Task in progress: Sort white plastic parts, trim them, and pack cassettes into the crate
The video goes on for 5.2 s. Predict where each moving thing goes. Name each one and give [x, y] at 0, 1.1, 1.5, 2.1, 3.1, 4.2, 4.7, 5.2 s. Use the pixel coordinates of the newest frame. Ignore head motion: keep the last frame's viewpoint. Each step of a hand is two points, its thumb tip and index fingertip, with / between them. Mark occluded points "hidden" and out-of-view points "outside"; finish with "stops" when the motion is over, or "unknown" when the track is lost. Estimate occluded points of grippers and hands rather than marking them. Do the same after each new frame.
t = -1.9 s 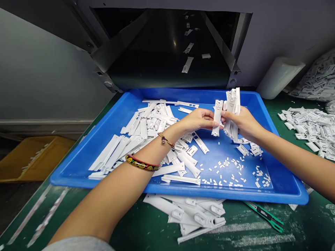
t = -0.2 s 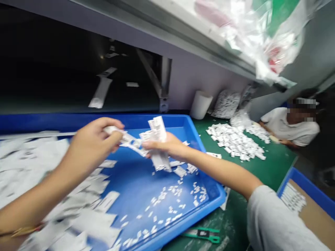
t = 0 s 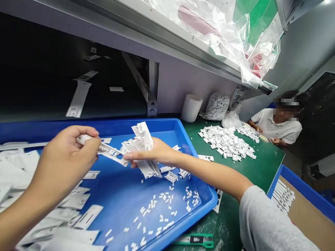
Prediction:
bundle of white plastic strips: [144, 149] [148, 146] [149, 146] [148, 147] [148, 147] hidden hidden [221, 167]
white plastic strip: [79, 99] [79, 99] [79, 99] [79, 99] [79, 99] hidden [115, 171] [114, 145]
left hand: [100, 143]/[98, 139] [105, 147]/[107, 138] [104, 144]/[102, 131] [105, 144]/[106, 131] [90, 145]/[106, 134] unknown
right hand: [114, 169]/[126, 160] [121, 159]/[135, 151] [121, 156]/[136, 150] [119, 161]/[136, 152] [123, 160]/[141, 147] unknown

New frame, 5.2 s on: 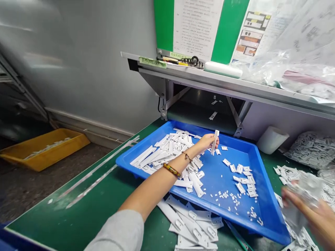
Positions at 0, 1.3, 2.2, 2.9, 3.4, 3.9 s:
bundle of white plastic strips: [303, 201] outside hidden [224, 250] outside outside
small pile of white plastic strips: [191, 224] [191, 224] [157, 199] [148, 199] stops
left hand: [222, 137]/[220, 142] outside/[263, 234] [174, 227]/[180, 224] outside/[192, 225] outside outside
right hand: [274, 186]/[274, 187] outside unknown

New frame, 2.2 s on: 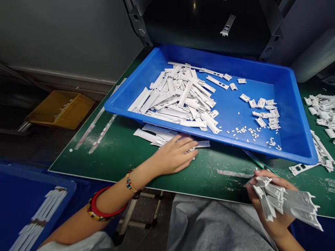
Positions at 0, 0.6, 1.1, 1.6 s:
bundle of white plastic strips: hidden [241, 170] [240, 203] [240, 189]
small pile of white plastic strips: [167, 139] [158, 140] stops
left hand: [190, 157]/[195, 155] [209, 183]/[209, 158] [262, 211]/[256, 191] [252, 192]/[249, 178]

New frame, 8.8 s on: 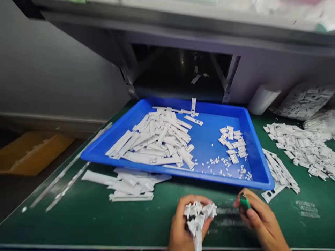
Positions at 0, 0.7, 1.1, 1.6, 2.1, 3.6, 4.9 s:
bundle of white plastic strips: [198, 218] [205, 220] [206, 223] [205, 225] [206, 220] [211, 221] [221, 224]
green utility knife: [244, 204] [238, 209] [237, 213] [238, 218] [240, 207] [242, 205] [234, 212]
left hand: [209, 214]/[197, 206] [217, 220]/[203, 203] [216, 226]/[203, 205] [215, 227]/[204, 210] [217, 222]/[205, 206] [221, 226]/[213, 205] [219, 218]/[218, 216]
right hand: [246, 216]/[230, 208] [245, 215]/[234, 207] [246, 215]/[236, 214] [248, 218]/[238, 217] [251, 212]/[243, 207] [246, 210]/[235, 208] [229, 210]/[237, 224]

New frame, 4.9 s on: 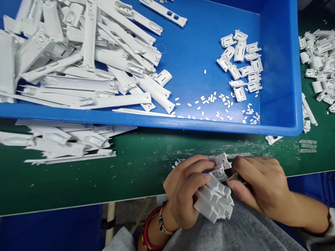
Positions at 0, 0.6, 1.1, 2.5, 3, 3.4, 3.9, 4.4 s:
bundle of white plastic strips: [215, 194] [211, 197] [209, 201] [181, 246] [165, 217] [185, 208] [189, 205] [190, 208]
green utility knife: [236, 176] [237, 163] [238, 163] [267, 177] [228, 168] [224, 175] [222, 179] [242, 165]
white plastic strip: [221, 162] [220, 164] [219, 164] [224, 169] [141, 136] stops
left hand: [211, 185]/[209, 183] [211, 182]/[206, 183] [210, 186]/[203, 184] [192, 224]/[182, 220] [185, 191]/[158, 197] [185, 191]/[183, 185] [188, 186]/[187, 188] [199, 178]/[190, 190]
right hand: [230, 180]/[237, 186] [245, 159]/[224, 152] [250, 158]/[228, 151] [235, 169]/[236, 162] [213, 167]/[211, 145] [226, 179]/[209, 173] [229, 180]/[211, 174] [242, 168]/[228, 160]

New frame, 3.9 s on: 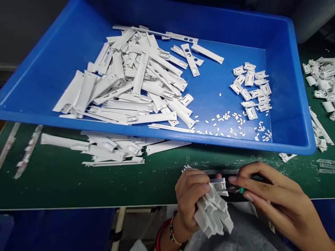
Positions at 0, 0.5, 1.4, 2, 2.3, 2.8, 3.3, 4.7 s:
bundle of white plastic strips: [213, 210] [214, 213] [216, 212] [218, 221] [215, 210] [183, 207] [214, 201] [213, 198]
green utility knife: [241, 190] [259, 177] [265, 177] [269, 176] [253, 183] [237, 167] [251, 193] [254, 185]
white plastic strip: [219, 186] [219, 188] [222, 187] [223, 194] [228, 183] [190, 155] stops
left hand: [212, 193]/[210, 195] [221, 187]/[213, 197] [219, 193]/[216, 196] [217, 192]/[214, 200] [218, 194]/[210, 193] [202, 195]/[197, 181] [227, 202]/[212, 178] [232, 198]/[223, 183]
right hand: [247, 192]/[230, 183] [259, 181]/[246, 172] [244, 190]/[235, 185] [246, 175]/[229, 160] [236, 194]/[230, 180] [230, 175]/[223, 154] [227, 204]/[230, 188] [245, 188]/[235, 180]

